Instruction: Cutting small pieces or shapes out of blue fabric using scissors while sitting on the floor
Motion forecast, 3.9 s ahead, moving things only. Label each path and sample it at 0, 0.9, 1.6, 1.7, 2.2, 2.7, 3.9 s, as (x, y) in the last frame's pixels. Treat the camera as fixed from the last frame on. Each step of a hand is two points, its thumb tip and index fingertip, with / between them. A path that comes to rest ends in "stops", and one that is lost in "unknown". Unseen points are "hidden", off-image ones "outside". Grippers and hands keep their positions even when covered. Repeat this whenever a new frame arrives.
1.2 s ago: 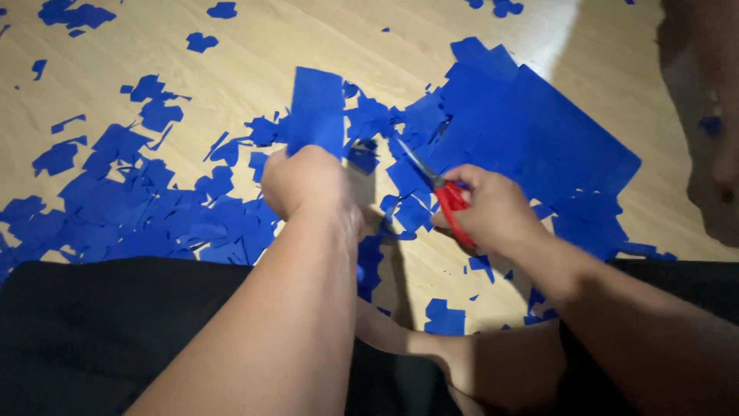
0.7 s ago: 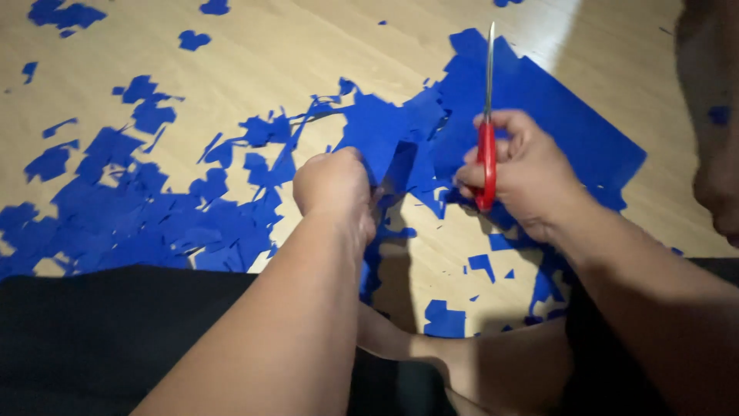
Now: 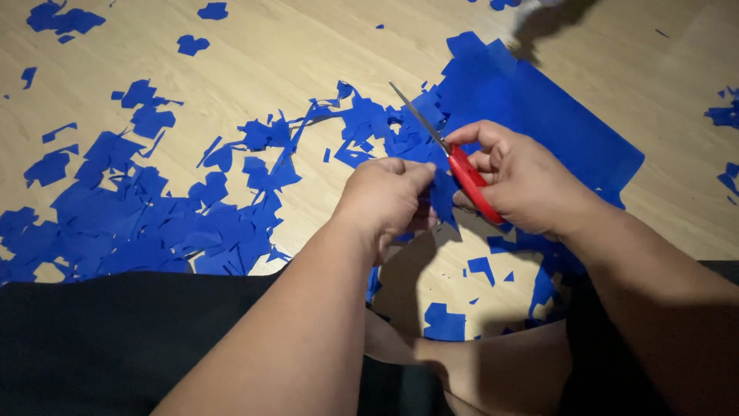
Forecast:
red-handled scissors: (453, 156) (477, 139) (496, 118) (511, 113) (477, 139) (509, 116) (494, 138)
strip of blue fabric: (441, 194) (436, 170) (430, 168) (429, 161) (452, 185) (464, 152) (466, 174)
left hand: (434, 162)/(439, 175) (412, 161)/(408, 142) (418, 152)/(386, 130) (409, 145)/(378, 127) (434, 165)/(414, 133) (446, 158)/(436, 164) (458, 176)/(451, 178)
right hand: (452, 207)/(445, 149) (451, 170)/(468, 138) (474, 149)/(495, 110) (481, 136)/(505, 109) (443, 177)/(468, 121) (459, 151)/(490, 113) (457, 172)/(480, 132)

